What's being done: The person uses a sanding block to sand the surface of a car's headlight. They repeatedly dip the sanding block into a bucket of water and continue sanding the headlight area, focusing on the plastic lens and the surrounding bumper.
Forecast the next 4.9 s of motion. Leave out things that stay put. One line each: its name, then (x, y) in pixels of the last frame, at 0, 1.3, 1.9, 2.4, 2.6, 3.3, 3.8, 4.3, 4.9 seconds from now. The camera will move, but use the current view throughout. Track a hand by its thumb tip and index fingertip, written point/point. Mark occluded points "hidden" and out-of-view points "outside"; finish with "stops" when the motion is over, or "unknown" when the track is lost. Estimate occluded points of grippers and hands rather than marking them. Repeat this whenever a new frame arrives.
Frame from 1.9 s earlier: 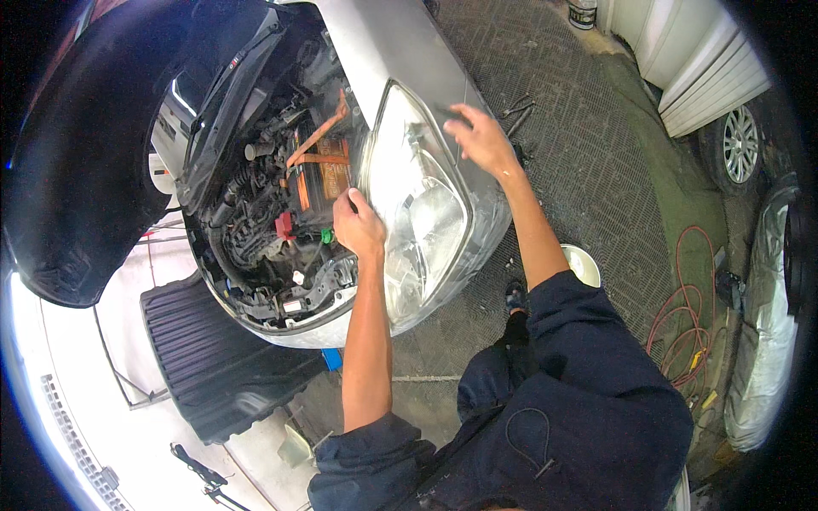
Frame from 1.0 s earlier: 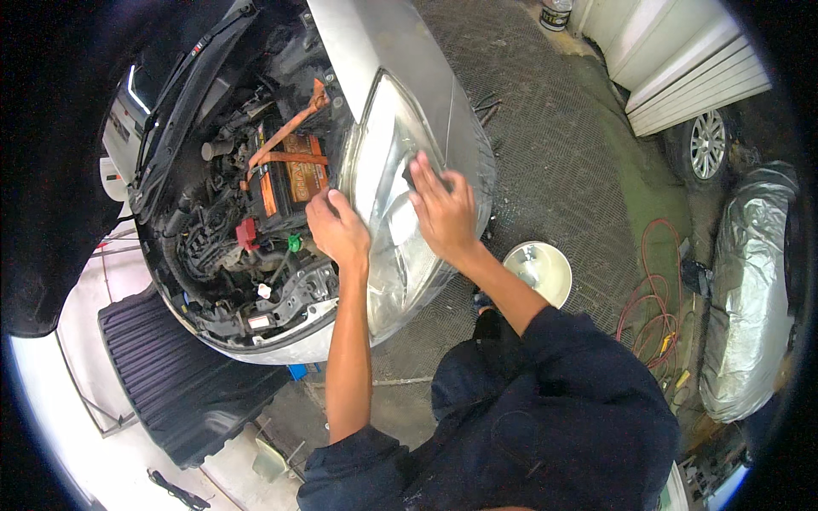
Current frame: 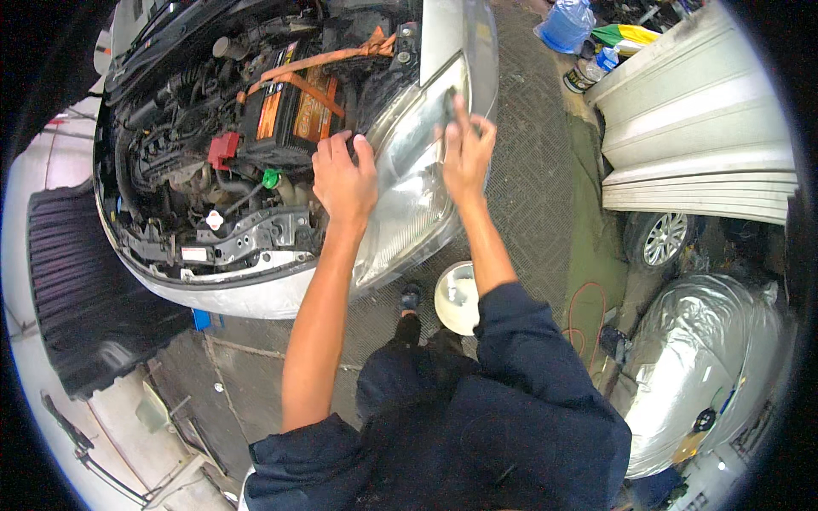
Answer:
dark gray sanding block: (452, 107) (456, 101) (457, 107) (456, 132) (454, 151) (438, 141) (465, 65) (452, 116) (460, 102)
right hand: (448, 127)/(460, 102) (450, 136)/(454, 107) (446, 130)/(456, 107) (447, 141)/(458, 119) (449, 151)/(460, 130) (436, 151)/(438, 123) (461, 89)/(459, 68) (448, 120)/(455, 91) (457, 113)/(459, 91)

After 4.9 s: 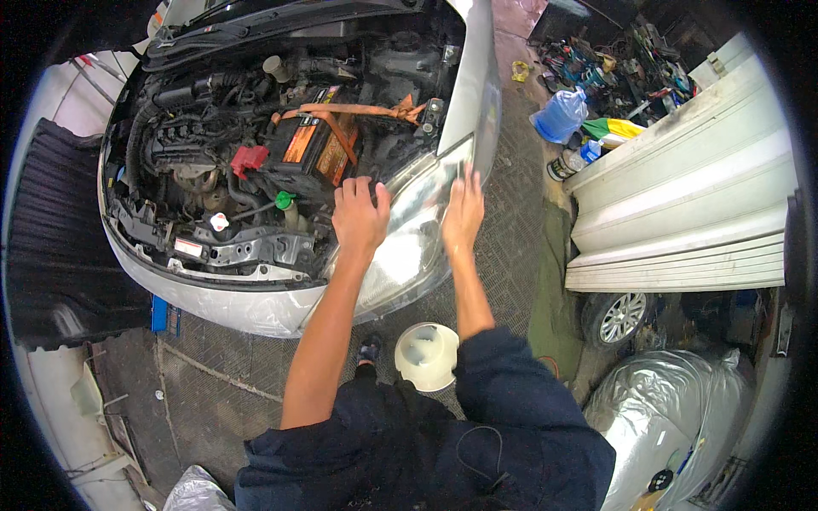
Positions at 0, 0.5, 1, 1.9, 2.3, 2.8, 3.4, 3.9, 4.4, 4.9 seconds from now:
dark gray sanding block: (463, 175) (463, 160) (451, 187) (522, 143) (473, 161) (452, 207) (427, 211) (451, 181) (454, 164) (445, 206)
left hand: (381, 186)/(369, 181) (384, 185)/(371, 180) (383, 184)/(370, 180) (381, 182)/(369, 178) (380, 187)/(367, 182) (370, 184)/(359, 181) (361, 183)/(352, 180) (358, 184)/(349, 182) stops
right hand: (459, 183)/(463, 165) (459, 173)/(465, 151) (456, 193)/(461, 171) (511, 146)/(507, 145) (461, 179)/(471, 162) (450, 209)/(456, 195) (424, 221)/(443, 193) (456, 190)/(464, 171) (439, 192)/(456, 165) (447, 214)/(453, 191)

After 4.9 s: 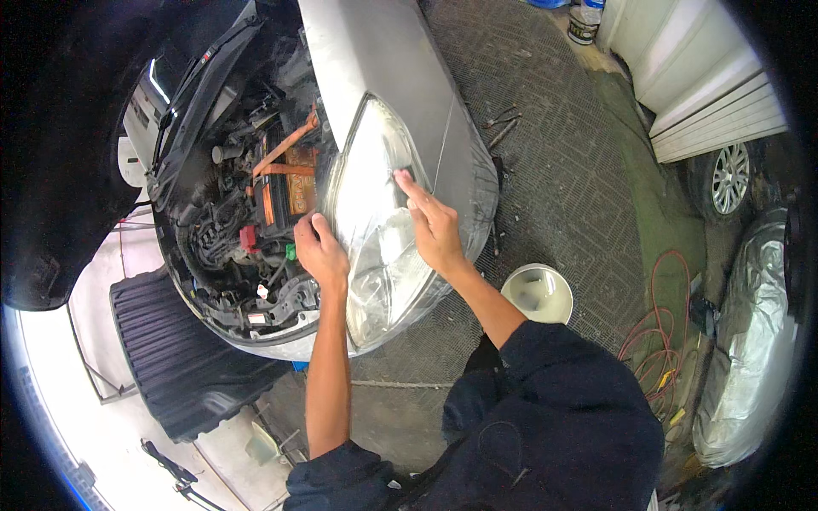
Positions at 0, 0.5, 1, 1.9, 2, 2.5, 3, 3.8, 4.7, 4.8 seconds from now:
dark gray sanding block: (403, 187) (413, 195) (395, 147) (415, 165) (428, 155) (408, 206) (409, 186) (403, 191) (415, 194) (412, 191)
left hand: (314, 217)/(314, 216) (313, 218)/(313, 217) (311, 216)/(310, 216) (310, 217)/(310, 217) (308, 219)/(308, 219) (304, 220)/(306, 220) (301, 223)/(304, 222) (298, 223)/(305, 230) stops
right hand: (411, 192)/(400, 166) (404, 211)/(404, 177) (398, 174)/(401, 142) (421, 165)/(417, 140) (431, 169)/(427, 142) (412, 225)/(416, 190) (415, 202)/(417, 173) (413, 213)/(409, 179) (415, 202)/(417, 172) (412, 197)/(412, 168)

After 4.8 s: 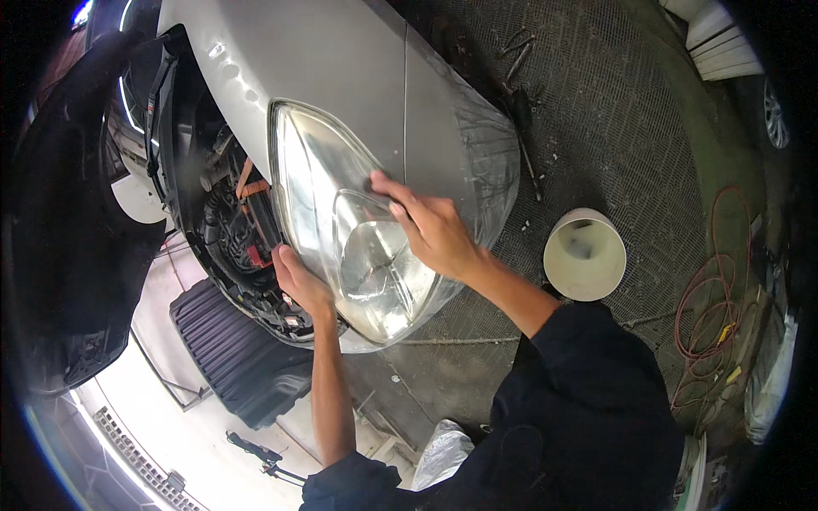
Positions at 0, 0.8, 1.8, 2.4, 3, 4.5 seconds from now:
dark gray sanding block: (380, 189) (363, 153) (333, 121) (326, 113) (327, 152) (314, 136)
left hand: (281, 249)/(294, 246) (283, 246)/(293, 240) (291, 241)/(297, 235) stops
right hand: (383, 195)/(370, 161) (382, 177)/(367, 150) (344, 154)/(335, 115) (339, 134)/(327, 99) (342, 183)/(323, 147) (335, 157)/(315, 131)

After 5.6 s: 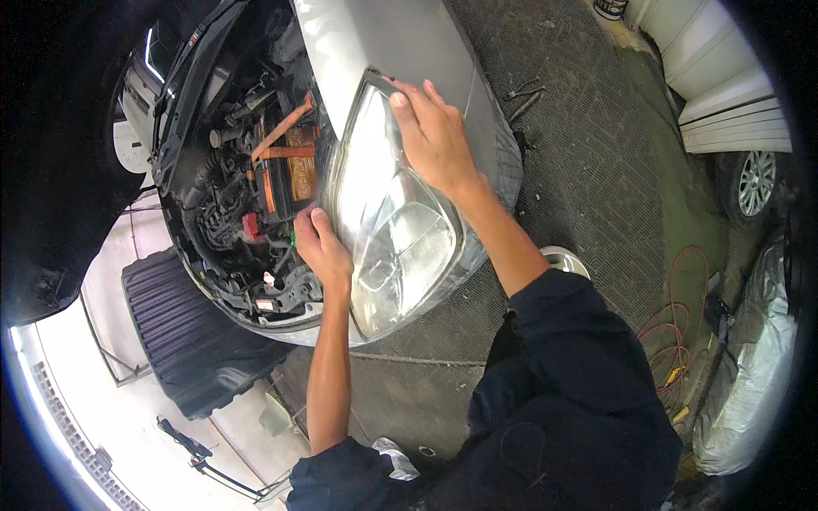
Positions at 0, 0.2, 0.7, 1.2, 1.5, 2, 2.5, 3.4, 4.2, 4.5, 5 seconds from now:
dark gray sanding block: (386, 88) (387, 125) (386, 124) (386, 102) (386, 98) (393, 98) (503, 201) (564, 267) (573, 271) (614, 212) (390, 166)
left hand: (315, 214)/(318, 210) (315, 210)/(318, 207) (318, 205)/(321, 204) (317, 206)/(320, 204) (317, 204)/(320, 203) (322, 203)/(322, 200) (320, 191)/(319, 192) (206, 172)/(194, 159) (221, 209)/(211, 192) (301, 192)/(306, 188) (318, 202)/(322, 204)
right hand: (399, 112)/(391, 92) (382, 151)/(391, 107) (387, 135)/(386, 109) (391, 132)/(377, 112) (393, 132)/(378, 104) (385, 129)/(399, 93) (487, 213)/(484, 187) (565, 265)/(567, 269) (578, 275)/(573, 264) (618, 221)/(614, 199) (376, 201)/(376, 157)

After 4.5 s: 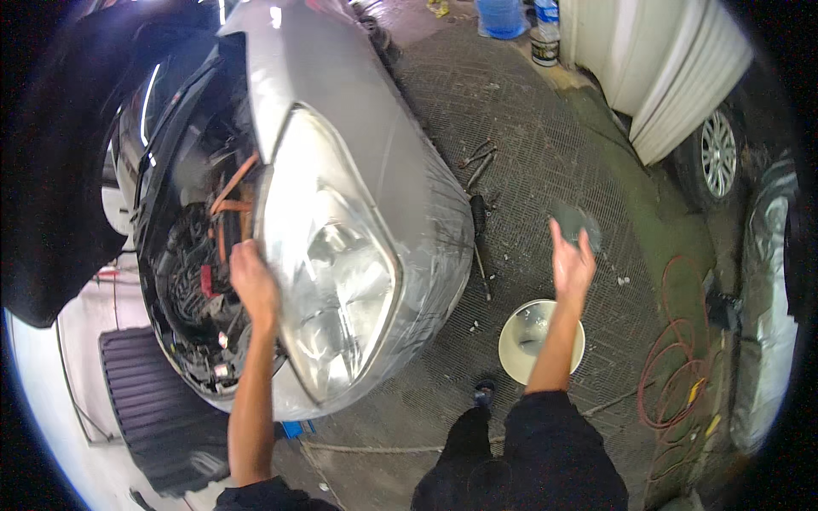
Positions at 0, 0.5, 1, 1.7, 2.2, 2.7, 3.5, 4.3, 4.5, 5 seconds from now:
dark gray sanding block: (576, 227) (324, 204) (363, 94) (329, 141) (347, 166) (339, 208) (321, 142) (337, 166) (335, 177) (325, 151)
left hand: (248, 244)/(256, 244) (264, 253)/(270, 260) (271, 247)/(275, 253) (278, 245)/(280, 250) (275, 244)/(277, 249) (271, 246)/(276, 250) (277, 243)/(279, 247) stops
right hand: (582, 234)/(573, 216) (313, 242)/(310, 195) (354, 103)/(354, 95) (327, 174)/(325, 134) (343, 162)/(339, 138) (342, 214)/(320, 176) (326, 185)/(306, 154) (326, 175)/(325, 141) (324, 181)/(322, 144) (325, 163)/(324, 134)

